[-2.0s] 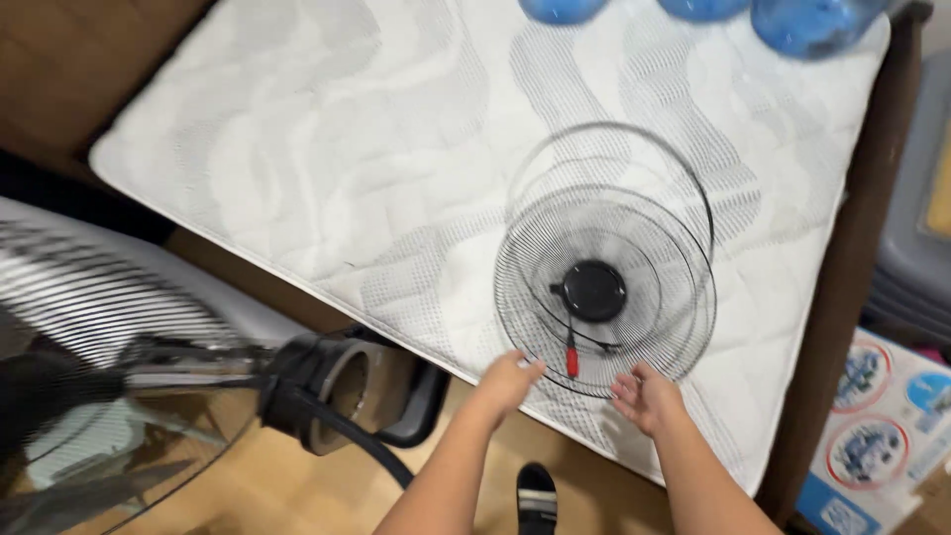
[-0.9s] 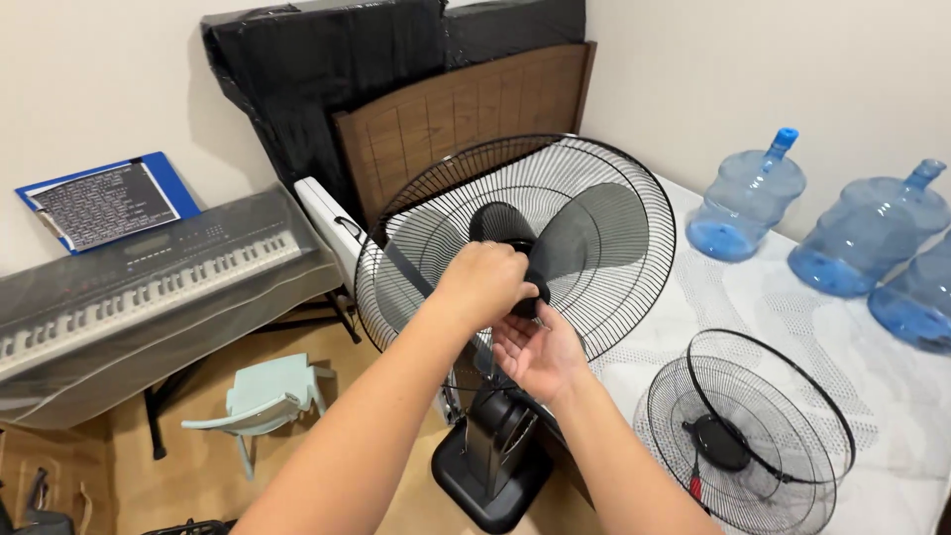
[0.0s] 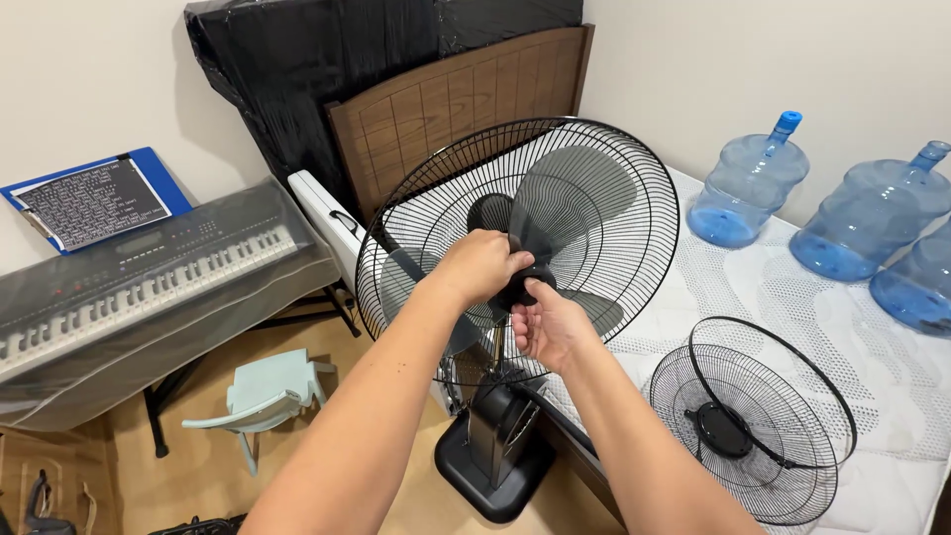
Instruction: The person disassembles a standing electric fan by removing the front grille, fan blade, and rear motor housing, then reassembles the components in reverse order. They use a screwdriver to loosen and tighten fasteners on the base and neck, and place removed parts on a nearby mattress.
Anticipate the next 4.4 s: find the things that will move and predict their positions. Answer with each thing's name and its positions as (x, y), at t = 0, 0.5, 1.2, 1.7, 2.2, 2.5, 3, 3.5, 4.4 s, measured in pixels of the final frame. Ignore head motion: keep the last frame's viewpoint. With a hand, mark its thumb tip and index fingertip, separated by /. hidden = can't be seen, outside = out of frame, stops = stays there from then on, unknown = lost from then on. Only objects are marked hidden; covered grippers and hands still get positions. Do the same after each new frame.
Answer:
left hand: (531, 259)/(510, 267) (538, 254)/(513, 265) (533, 249)/(519, 258) (524, 255)/(516, 260) (519, 257)/(512, 264) (521, 258)/(509, 271) (523, 250)/(506, 266) (522, 248)/(502, 271) (506, 257)/(507, 261)
right hand: (529, 280)/(519, 307) (517, 300)/(548, 299) (516, 291)/(532, 314) (522, 278)/(508, 311) (512, 283)/(519, 324) (508, 294)/(518, 323) (512, 292)/(542, 291) (517, 285)/(538, 297) (509, 296)/(525, 283)

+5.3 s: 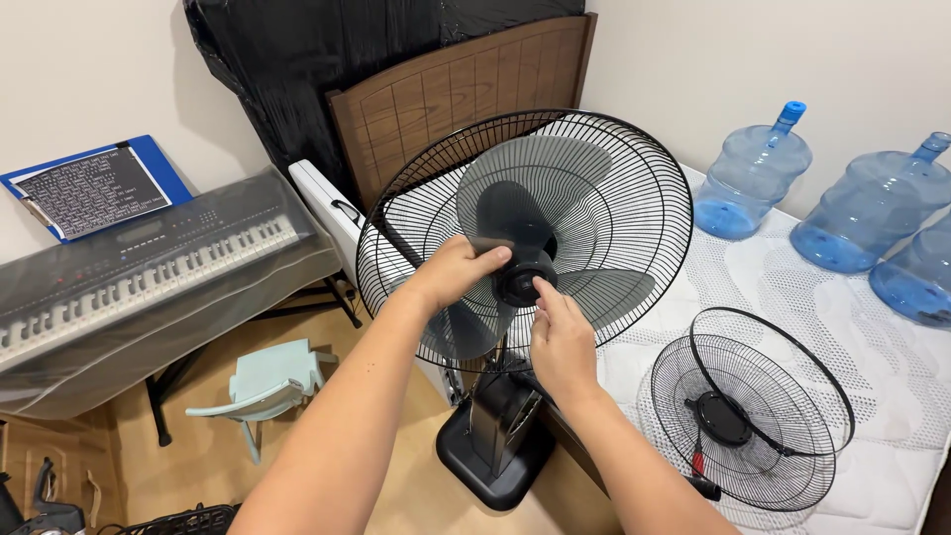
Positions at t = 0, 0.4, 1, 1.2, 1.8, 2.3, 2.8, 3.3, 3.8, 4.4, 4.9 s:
left hand: (504, 253)/(509, 249) (486, 247)/(502, 254) (488, 244)/(501, 254) (487, 243)/(500, 255) (487, 244)/(500, 255) (489, 243)/(500, 255) (488, 243)/(501, 254) (486, 240)/(500, 252) (489, 241)/(493, 260) (492, 240)/(502, 254) (496, 241)/(496, 264)
right hand: (543, 312)/(541, 284) (544, 305)/(540, 279) (544, 311)/(536, 287) (545, 312)/(539, 285) (519, 306)/(530, 279) (511, 290)/(537, 279) (513, 288)/(539, 285) (513, 285)/(543, 270) (518, 293)/(540, 276) (520, 282)/(533, 307) (523, 274)/(546, 275)

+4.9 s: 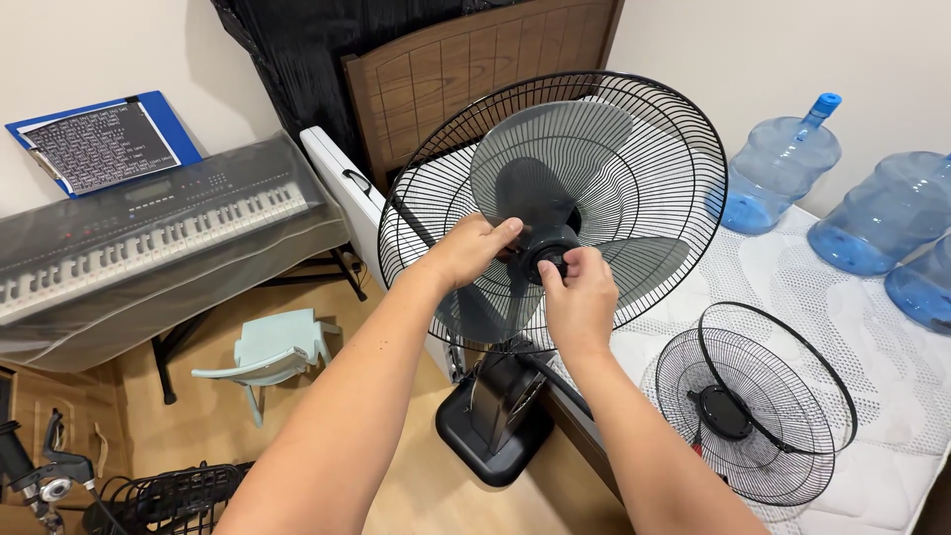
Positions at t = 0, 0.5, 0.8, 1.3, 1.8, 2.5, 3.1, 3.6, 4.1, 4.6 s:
grey three-blade fan propeller: (544, 245) (537, 248) (537, 248) (541, 246) (542, 243) (544, 243) (542, 252) (548, 263) (536, 281) (704, 287)
black blade cap: (551, 262) (535, 268) (543, 269) (550, 264) (547, 262) (546, 264) (545, 273) (542, 304) (570, 329) (720, 349)
left hand: (518, 224)/(515, 248) (512, 258)/(514, 281) (529, 259)/(540, 283) (536, 250)/(517, 237) (537, 249)/(528, 236) (544, 249)/(531, 234) (543, 255)/(524, 238) (546, 262)/(531, 245) (533, 280)/(523, 254) (704, 288)/(678, 274)
right hand: (544, 259)/(567, 262) (556, 259)/(552, 282) (559, 262)/(559, 276) (539, 264)/(563, 266) (541, 260)/(534, 281) (561, 256)/(545, 270) (553, 260)/(550, 279) (558, 294)/(543, 305) (565, 313)/(561, 311) (695, 329)/(690, 329)

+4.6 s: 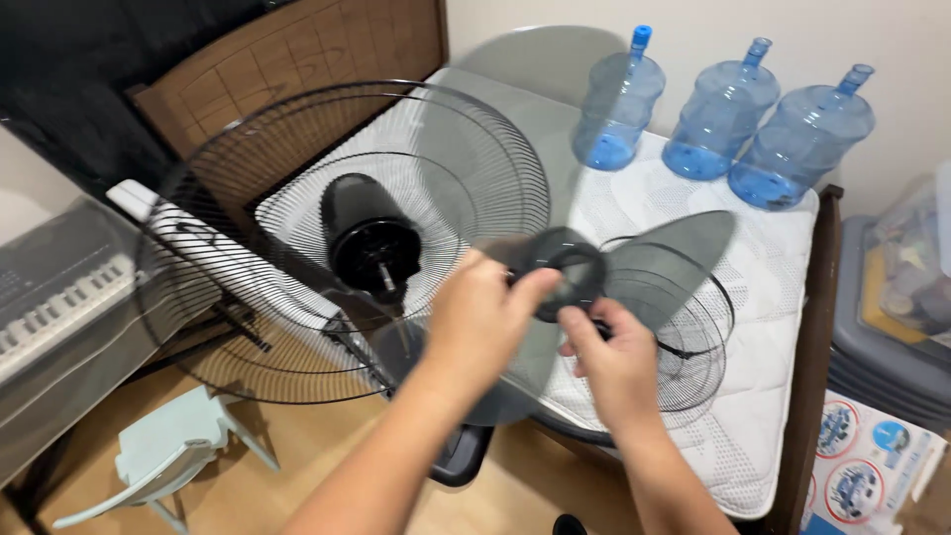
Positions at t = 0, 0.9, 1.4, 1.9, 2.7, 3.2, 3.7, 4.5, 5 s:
grey three-blade fan propeller: (562, 273) (620, 324) (622, 325) (630, 332) (645, 340) stops
black blade cap: (597, 327) (674, 375) (721, 329) (665, 360) hidden hidden hidden hidden hidden
large rear wire grille: (364, 248) (364, 248) (364, 248) (364, 248) (364, 248) (359, 256) (380, 214) (406, 222) (412, 224)
black grille lock nut: (380, 265) (380, 265) (380, 265) (380, 265) (380, 265) (380, 265) (407, 235) (415, 239) (411, 233)
thin black grille rim ring: (661, 297) (661, 297) (664, 217) (652, 252) stops
left hand: (554, 281)/(531, 269) (605, 323)/(606, 342) (608, 327)/(612, 342) (612, 342)/(595, 344) (531, 363)/(528, 351) (285, 167)/(243, 120) (276, 79)/(278, 82) (239, 227)/(161, 187) (309, 337)/(316, 342)
right hand: (570, 315)/(569, 314) (669, 361)/(665, 368) (726, 313)/(719, 317) (663, 367)/(669, 352) (568, 316)/(558, 314) (407, 248)/(379, 288) (414, 211)/(400, 225) (418, 214)/(425, 237) (391, 231)/(422, 215)

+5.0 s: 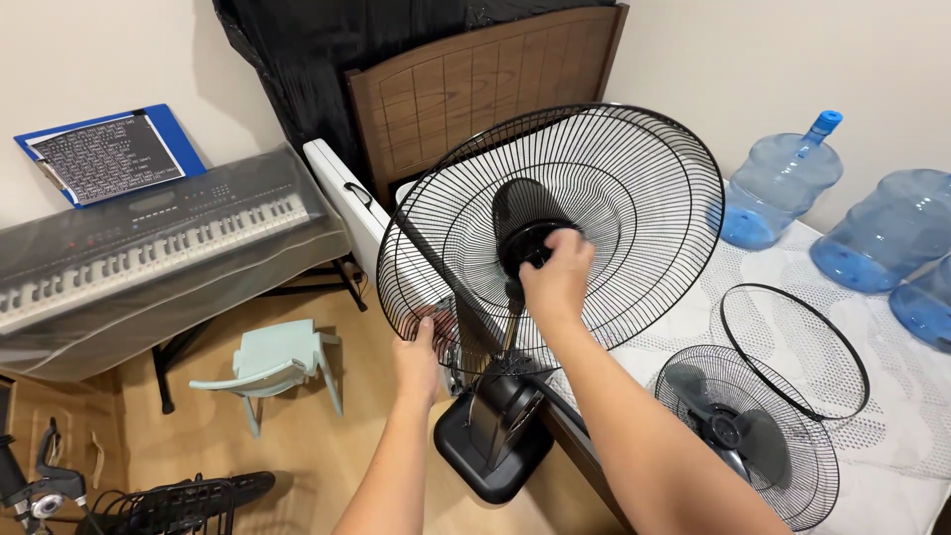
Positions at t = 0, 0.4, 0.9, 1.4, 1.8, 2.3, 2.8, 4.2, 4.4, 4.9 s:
large rear wire grille: (541, 248) (543, 243) (534, 247) (538, 244) (539, 245) (538, 243) (542, 246) (608, 354) (653, 397) (676, 450)
black grille lock nut: (541, 257) (541, 255) (532, 257) (540, 256) (541, 258) (539, 257) (545, 259) (649, 385) (687, 419) (686, 447)
left hand: (425, 319)/(427, 324) (424, 316)/(429, 320) (421, 320)/(430, 316) (425, 319)/(432, 326) (427, 320)/(433, 321) (427, 318)/(434, 320) (429, 319)/(433, 323) (465, 413)/(476, 403) (499, 428)/(510, 423) (545, 447)/(555, 453)
right hand: (529, 252)/(556, 245) (553, 238)/(547, 261) (545, 240)/(545, 265) (552, 237)/(562, 245) (587, 243)/(568, 257) (598, 255)/(578, 266) (609, 244)/(597, 252) (623, 383)/(659, 369) (658, 413)/(697, 403) (661, 438)/(694, 433)

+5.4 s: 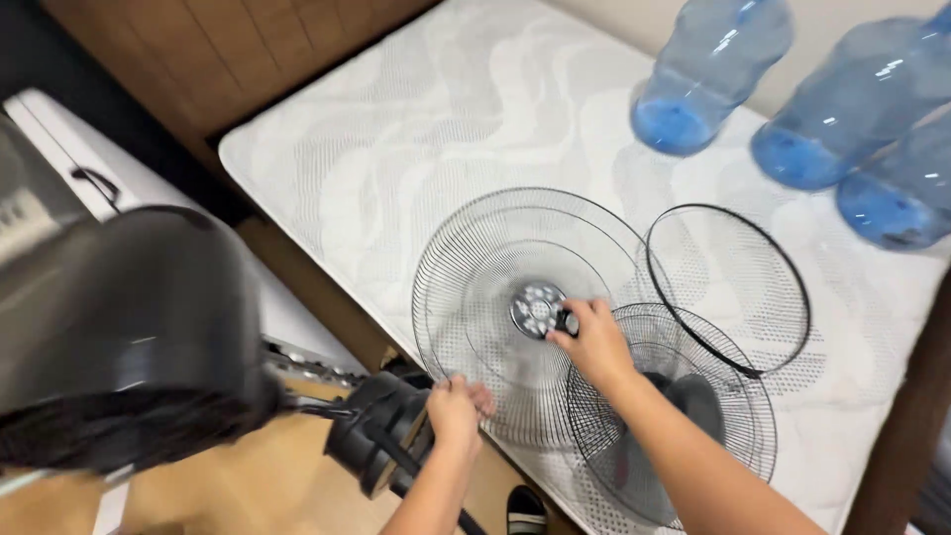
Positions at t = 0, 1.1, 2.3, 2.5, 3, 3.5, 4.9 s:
large rear wire grille: (539, 309) (516, 292) stops
black fan stand with motor: (379, 428) (379, 428) (379, 428) (379, 428) (379, 428) (376, 432) (396, 418)
black power cord with plug: hidden hidden hidden hidden (253, 439) (253, 472) (253, 472)
left hand: (457, 377)/(464, 382) (534, 419)/(529, 404) outside/(403, 522) outside outside/(206, 529) (321, 475)/(311, 448) (428, 462)/(416, 444)
right hand: (550, 337)/(565, 305) (544, 340)/(546, 304) outside/(310, 517) outside (396, 524)/(408, 498) (418, 426)/(438, 407) (446, 447)/(464, 430)

